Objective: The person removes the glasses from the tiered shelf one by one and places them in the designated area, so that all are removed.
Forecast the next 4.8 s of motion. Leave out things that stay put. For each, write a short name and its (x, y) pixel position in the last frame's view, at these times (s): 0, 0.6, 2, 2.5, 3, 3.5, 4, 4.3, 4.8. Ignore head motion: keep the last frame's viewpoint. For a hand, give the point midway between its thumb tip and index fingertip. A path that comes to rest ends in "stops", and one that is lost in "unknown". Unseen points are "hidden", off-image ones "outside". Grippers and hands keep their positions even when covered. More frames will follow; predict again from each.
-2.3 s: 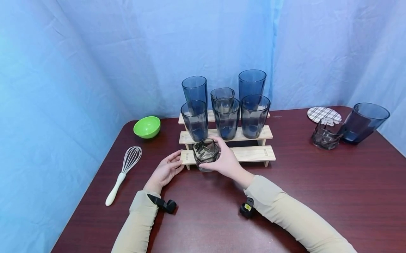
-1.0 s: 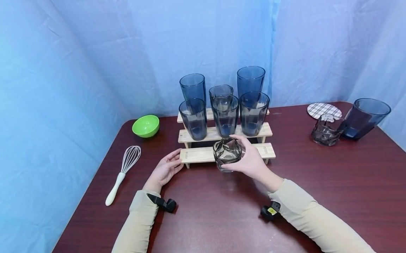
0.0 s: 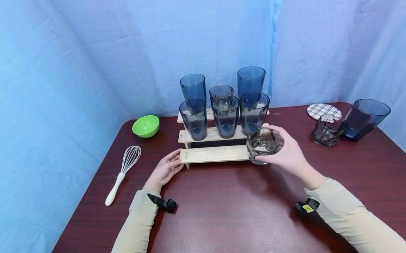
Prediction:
short faceted smoky glass: (263, 145) (284, 140) (296, 137) (295, 136) (296, 135) stops
right hand: (264, 141) (285, 135) (298, 130) (299, 128) (300, 127) (301, 125) unknown

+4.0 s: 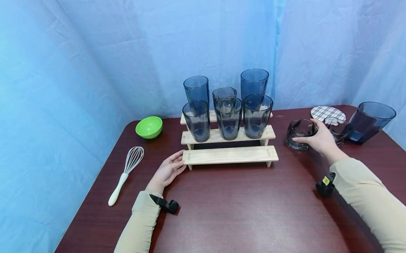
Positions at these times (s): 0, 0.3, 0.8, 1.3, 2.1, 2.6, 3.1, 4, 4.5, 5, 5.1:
tall blue-gray glass: (257, 117) (257, 117) (257, 117) (257, 117) (257, 117) (257, 117) (257, 117) (256, 117) (259, 119) (264, 123) (265, 124)

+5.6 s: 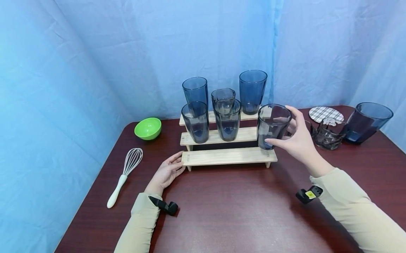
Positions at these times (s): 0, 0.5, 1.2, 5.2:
tall blue-gray glass: (272, 126) (284, 131) (318, 132) hidden
right hand: (278, 123) (291, 129) (327, 131) unknown

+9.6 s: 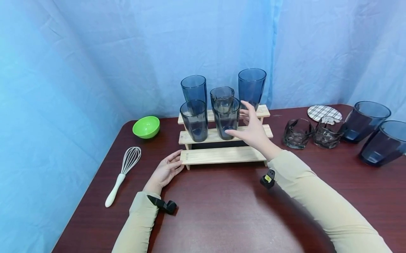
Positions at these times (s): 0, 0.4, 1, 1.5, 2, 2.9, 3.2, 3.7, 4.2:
tall blue-gray glass: (226, 118) (226, 118) (226, 119) (226, 119) (226, 119) (231, 126) (241, 130) (258, 132) (280, 138)
right hand: (237, 115) (233, 113) (232, 113) (232, 114) (232, 114) (237, 122) (247, 127) (264, 130) (287, 136)

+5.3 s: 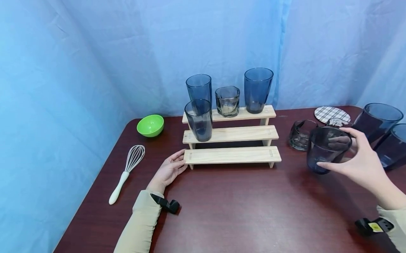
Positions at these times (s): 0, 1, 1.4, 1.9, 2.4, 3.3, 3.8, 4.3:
tall blue-gray glass: (327, 150) (351, 151) (353, 150) (354, 150) (355, 146) (355, 144) stops
right hand: (332, 145) (356, 143) (359, 144) (362, 145) (365, 142) (365, 140) (369, 136) (376, 131)

